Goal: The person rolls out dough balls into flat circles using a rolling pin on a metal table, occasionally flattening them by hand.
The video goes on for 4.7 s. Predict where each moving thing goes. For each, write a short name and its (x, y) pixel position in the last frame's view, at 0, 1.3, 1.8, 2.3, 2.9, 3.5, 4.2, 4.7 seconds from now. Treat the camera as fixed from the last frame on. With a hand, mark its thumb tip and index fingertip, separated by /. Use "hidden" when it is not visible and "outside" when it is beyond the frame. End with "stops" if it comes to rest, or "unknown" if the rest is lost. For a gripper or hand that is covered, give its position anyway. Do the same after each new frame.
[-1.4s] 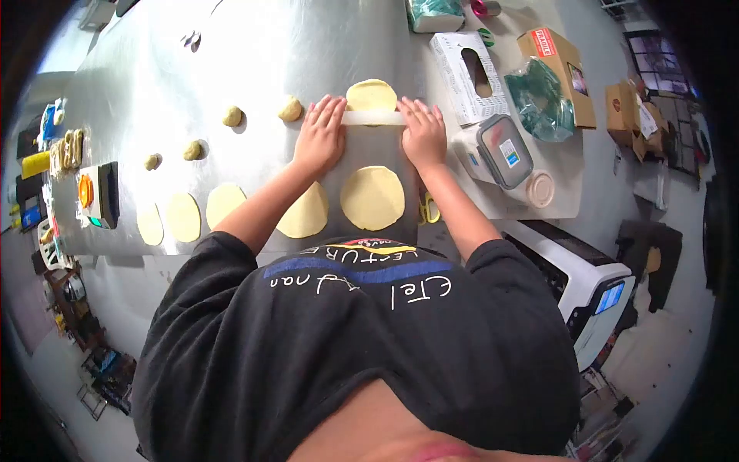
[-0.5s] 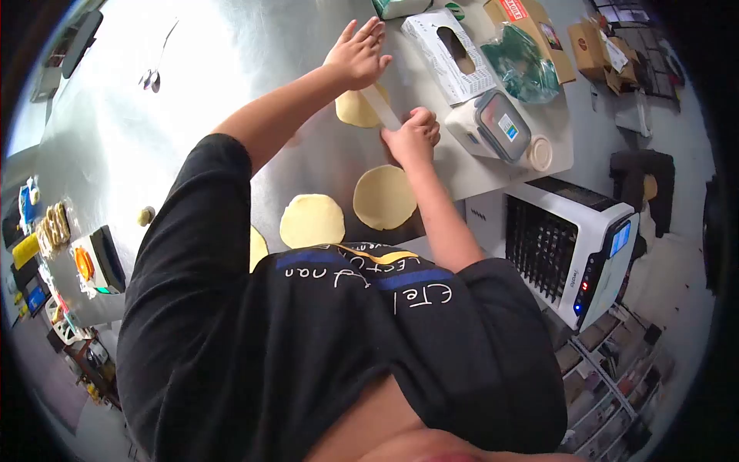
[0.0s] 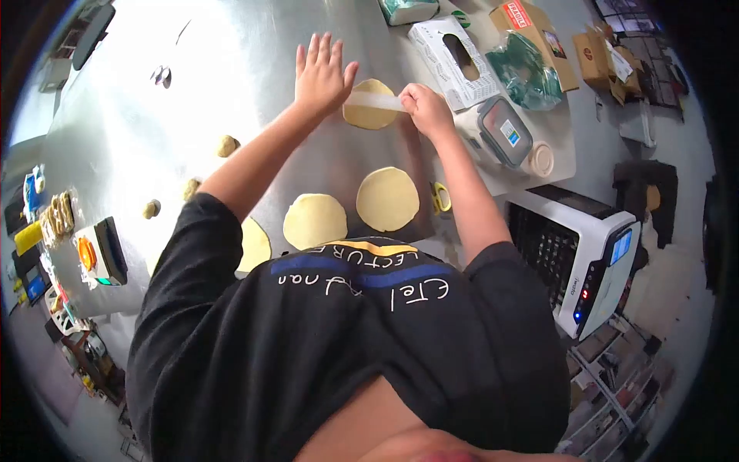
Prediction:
white rolling pin: (369, 100) (338, 95) (363, 113) (336, 90) (372, 115) (362, 118) (359, 113) (356, 123)
left hand: (356, 64)/(340, 39) (312, 75)/(282, 59) (358, 117)/(329, 95) (334, 103)/(324, 82) (357, 128)/(343, 103) (351, 111)/(332, 84) (345, 106)/(329, 80) (328, 116)/(342, 94)
right hand: (401, 100)/(405, 98) (345, 44)/(343, 25) (387, 85)/(383, 55) (366, 41)/(369, 48) (403, 97)/(393, 75) (396, 113)/(409, 103) (388, 104)/(395, 75) (382, 150)/(387, 132)

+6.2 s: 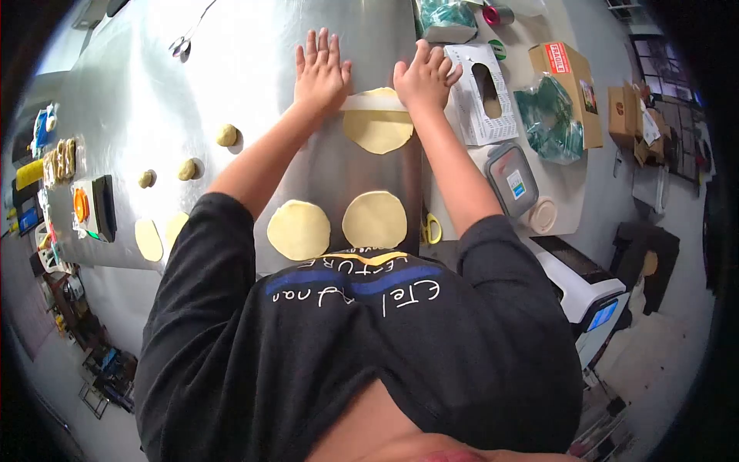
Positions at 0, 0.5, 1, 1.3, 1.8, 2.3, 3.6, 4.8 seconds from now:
white rolling pin: (369, 103) (376, 153) (400, 193) (414, 200) (380, 113) (371, 106) (426, 83) (364, 124)
left hand: (346, 68)/(331, 41) (339, 168)/(343, 142) (390, 91)/(395, 86) (383, 98)/(387, 93) (352, 115)/(338, 94) (356, 111)/(334, 84) (399, 128)/(380, 88) (347, 133)/(330, 104)
right hand: (404, 68)/(422, 48) (416, 155)/(401, 139) (443, 203)/(433, 188) (453, 211)/(444, 195) (414, 108)/(411, 100) (404, 86)/(403, 58) (443, 135)/(452, 110) (401, 120)/(401, 93)

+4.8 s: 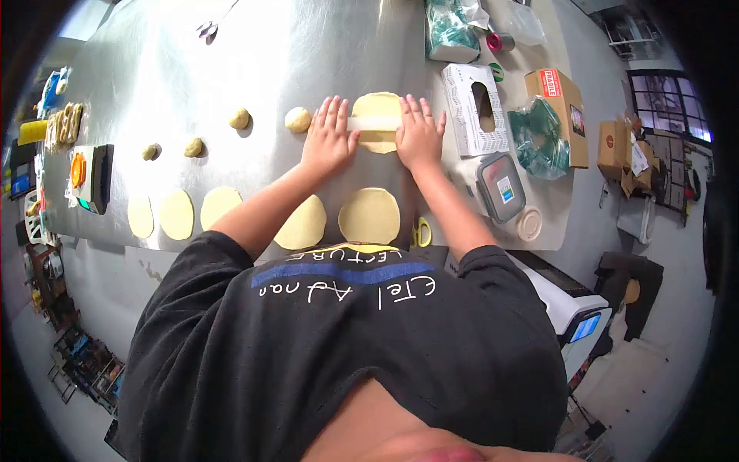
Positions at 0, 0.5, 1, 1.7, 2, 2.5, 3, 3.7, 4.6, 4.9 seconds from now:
white rolling pin: (371, 124) (381, 143) (348, 49) (341, 42) (341, 42) (341, 42) (341, 42) (341, 42) (279, 132) (275, 139)
pale yellow dough piece: (298, 119) (298, 119) (298, 119) (297, 125) (299, 125) (301, 134) hidden hidden (302, 130) (302, 130)
left hand: (354, 129)/(342, 101) (329, 185)/(328, 153) (240, 125)/(223, 100) (265, 139)/(263, 104) (292, 145)/(304, 111) (299, 151)/(304, 119) (336, 132)/(339, 102) (322, 116)/(324, 88) (234, 134)/(245, 111) (257, 138)/(259, 121)
right hand: (404, 125)/(407, 100) (421, 141)/(411, 131) (380, 64)/(372, 51) (299, 137)/(296, 112) (332, 141)/(333, 98) (377, 164)/(377, 125) (289, 116)/(286, 102) (302, 85)/(301, 64) (332, 143)/(321, 130) (314, 144)/(310, 132)

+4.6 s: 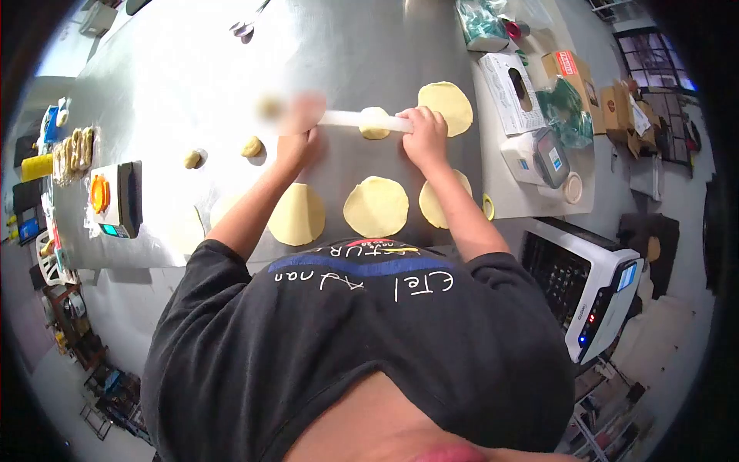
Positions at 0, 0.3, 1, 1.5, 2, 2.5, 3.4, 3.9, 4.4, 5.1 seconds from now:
white rolling pin: (361, 120) (355, 129) (354, 101) (356, 130) (362, 140) (381, 50) (377, 55) stops
left hand: (310, 125)/(322, 100) (333, 128)/(331, 112) (335, 74)/(319, 53) (338, 132)/(336, 111) (331, 143)/(340, 128) (376, 109)/(378, 93) (362, 122)/(357, 116) (366, 127)/(356, 117) (396, 131)/(382, 95) (365, 123)/(358, 107)
right hand: (412, 129)/(400, 117) (393, 131)/(388, 119) (392, 75)/(399, 51) (390, 126)/(394, 101) (400, 152)/(387, 136) (414, 62)/(400, 48) (448, 116)/(451, 95) (444, 131)/(446, 111) (407, 147)/(405, 132) (390, 166)/(402, 137)

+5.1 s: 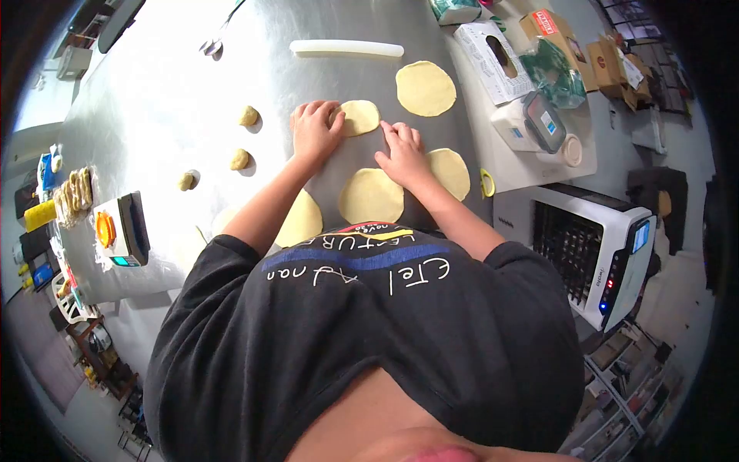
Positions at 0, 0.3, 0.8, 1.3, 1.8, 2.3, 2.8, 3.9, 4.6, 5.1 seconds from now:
left hand: (345, 117)/(335, 102) (341, 114)/(339, 104) (345, 106)/(351, 104) (361, 101)/(371, 104) (325, 121)/(330, 113) (320, 126)/(325, 111) (334, 113)/(334, 105) unknown
right hand: (378, 155)/(385, 125) (372, 157)/(382, 122) (370, 151)/(383, 118) (378, 144)/(387, 112) (355, 131)/(365, 89) (350, 123)/(364, 82) (351, 117)/(365, 73) (634, 233)/(646, 229) (637, 248)/(644, 236) (638, 244)/(645, 237)

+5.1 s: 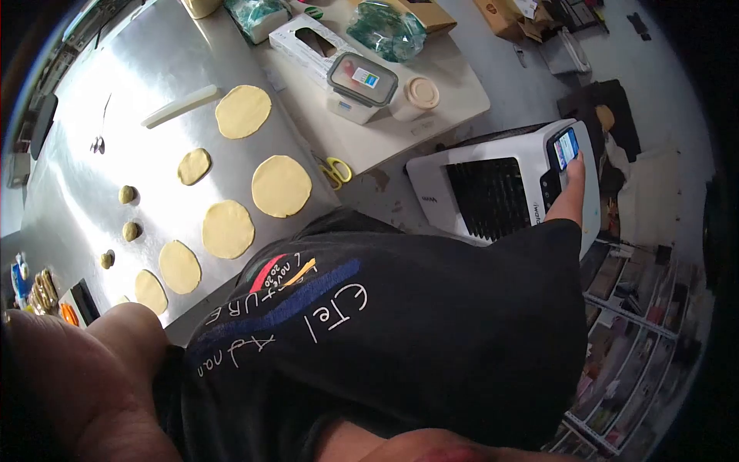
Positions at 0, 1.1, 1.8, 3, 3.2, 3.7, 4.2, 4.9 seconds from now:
white rolling pin: (180, 106) (176, 103) (180, 181) (191, 185) (181, 176) (184, 166) (195, 182) (198, 167)
right hand: (572, 160)/(578, 148) (191, 96)/(186, 89) (208, 160)/(194, 158) (215, 174)/(203, 164) (202, 189)/(200, 177) (199, 138)/(196, 128) (217, 172)/(203, 161) (203, 194)/(214, 171)

